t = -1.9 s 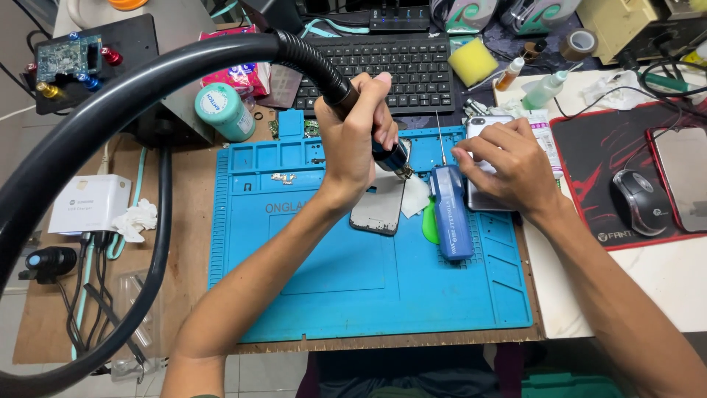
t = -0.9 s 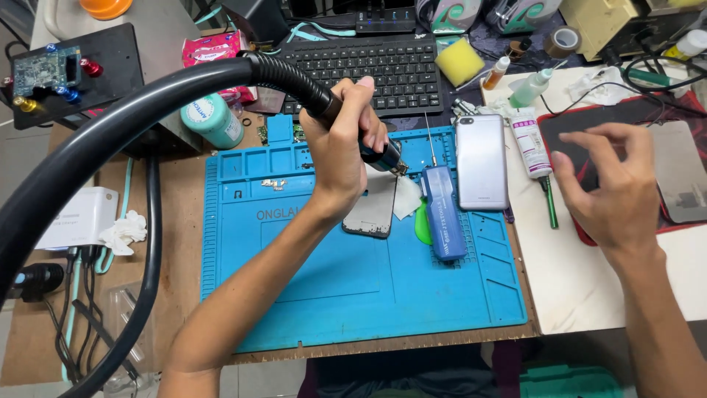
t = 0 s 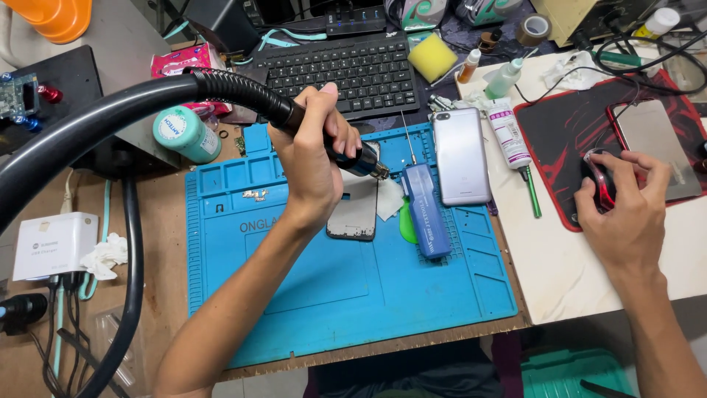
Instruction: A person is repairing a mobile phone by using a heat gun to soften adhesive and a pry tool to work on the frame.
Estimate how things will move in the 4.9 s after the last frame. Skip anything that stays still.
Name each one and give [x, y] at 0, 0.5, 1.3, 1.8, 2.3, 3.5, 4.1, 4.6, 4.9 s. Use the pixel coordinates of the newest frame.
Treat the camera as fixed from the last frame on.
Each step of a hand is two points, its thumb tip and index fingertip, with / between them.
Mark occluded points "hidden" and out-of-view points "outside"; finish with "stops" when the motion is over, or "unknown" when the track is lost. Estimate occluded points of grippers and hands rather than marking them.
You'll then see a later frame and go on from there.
left hand: [336, 91]/[328, 136] [333, 89]/[326, 135] [327, 87]/[317, 135] [341, 90]/[343, 139] [335, 88]/[337, 136] [340, 91]/[339, 136] [329, 87]/[319, 134] [326, 85]/[316, 130] [324, 83]/[316, 128]
right hand: [592, 183]/[597, 156] [589, 181]/[595, 156] [403, 153]/[408, 149] [409, 169]/[410, 166] [409, 170]/[412, 167] [412, 165]/[416, 162] stops

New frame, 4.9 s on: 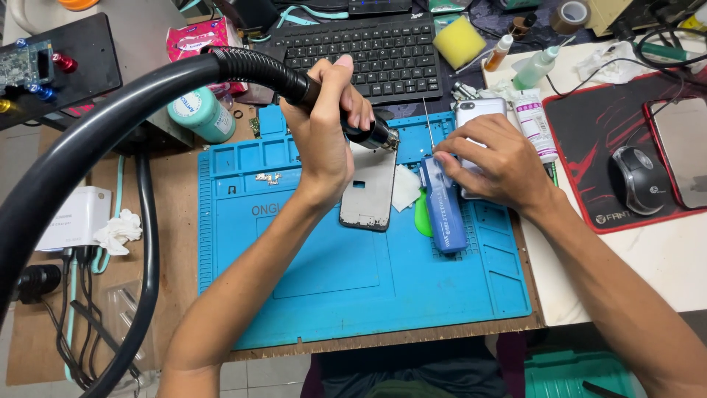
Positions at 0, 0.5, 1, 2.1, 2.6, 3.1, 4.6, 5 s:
left hand: [350, 62]/[340, 110] [355, 64]/[343, 112] [365, 69]/[347, 119] [359, 65]/[346, 114] [358, 63]/[347, 114] [368, 67]/[350, 120] [358, 63]/[345, 112] [359, 63]/[348, 113]

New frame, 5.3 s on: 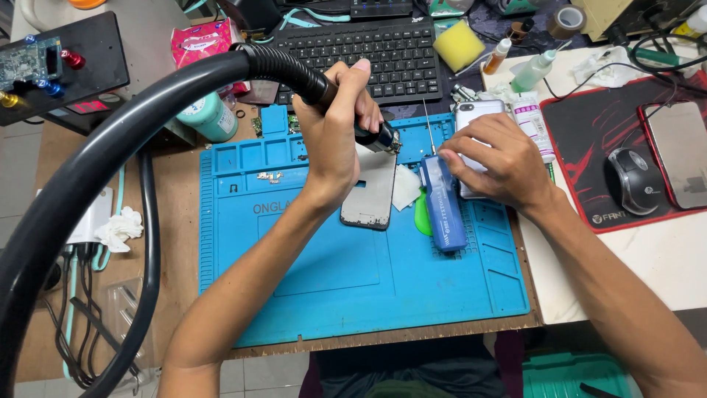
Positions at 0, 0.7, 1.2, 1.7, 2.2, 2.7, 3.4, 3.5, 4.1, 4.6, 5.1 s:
left hand: [368, 65]/[355, 114] [374, 72]/[356, 122] [378, 78]/[356, 123] [375, 75]/[355, 123] [370, 70]/[351, 118] [366, 66]/[351, 117] [366, 63]/[355, 114] [366, 64]/[356, 114] [376, 71]/[356, 119] [379, 76]/[359, 123] [383, 78]/[361, 126]

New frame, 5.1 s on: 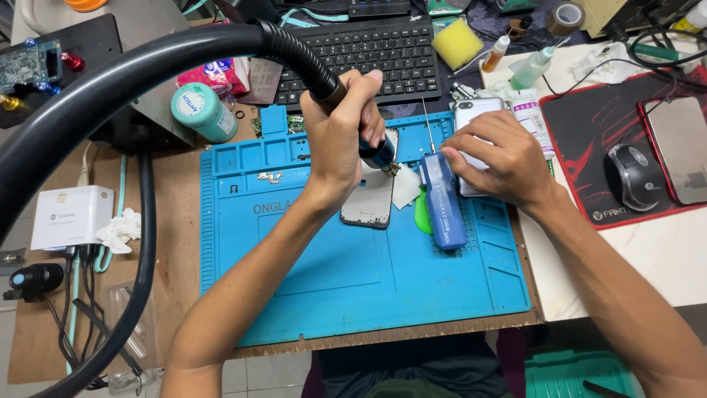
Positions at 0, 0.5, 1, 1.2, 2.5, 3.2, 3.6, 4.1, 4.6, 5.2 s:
black hot air gun with hose: [353, 123] [351, 115] [349, 111] [351, 114] [351, 118] [345, 110] [341, 104] stops
left hand: [381, 77]/[360, 125] [374, 70]/[355, 120] [370, 65]/[357, 115] [373, 68]/[359, 117] [375, 71]/[356, 121] [363, 64]/[349, 113] stops

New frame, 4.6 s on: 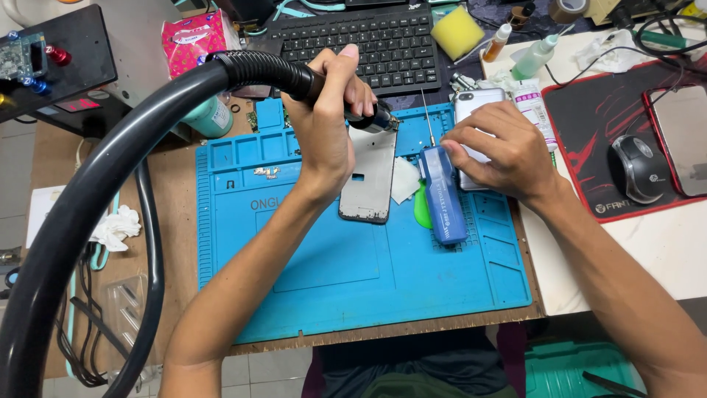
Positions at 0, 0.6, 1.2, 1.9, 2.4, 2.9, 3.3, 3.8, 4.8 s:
black hot air gun with hose: [338, 97] [337, 97] [337, 99] [337, 100] [339, 104] [340, 110] [340, 111] [342, 114] [337, 108]
left hand: [355, 53]/[345, 102] [353, 52]/[343, 104] [356, 54]/[345, 106] [357, 55]/[343, 106] [360, 58]/[344, 109] [362, 60]/[346, 112] [365, 61]/[348, 113] [366, 64]/[347, 115] [359, 61]/[343, 111]

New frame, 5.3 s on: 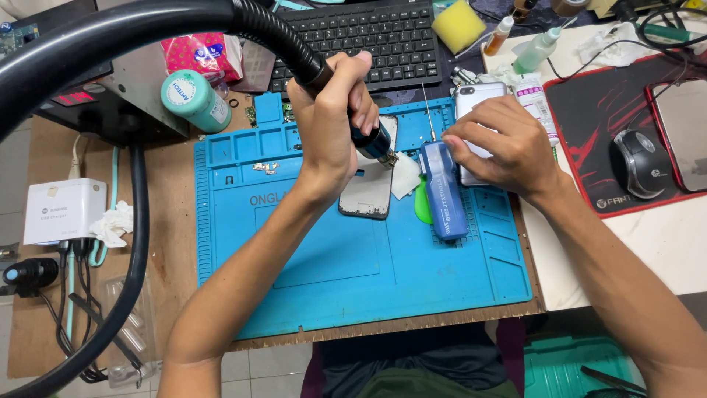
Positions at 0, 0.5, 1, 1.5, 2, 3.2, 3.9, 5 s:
black hot air gun with hose: [344, 108] [350, 115] [353, 118] [357, 119] [359, 122] [350, 113] [344, 105] [342, 80]
left hand: [369, 57]/[347, 109] [379, 64]/[354, 113] [386, 70]/[359, 115] [392, 74]/[363, 117] [397, 77]/[365, 119] [379, 64]/[353, 111] [371, 56]/[349, 108] [361, 32]/[348, 85]

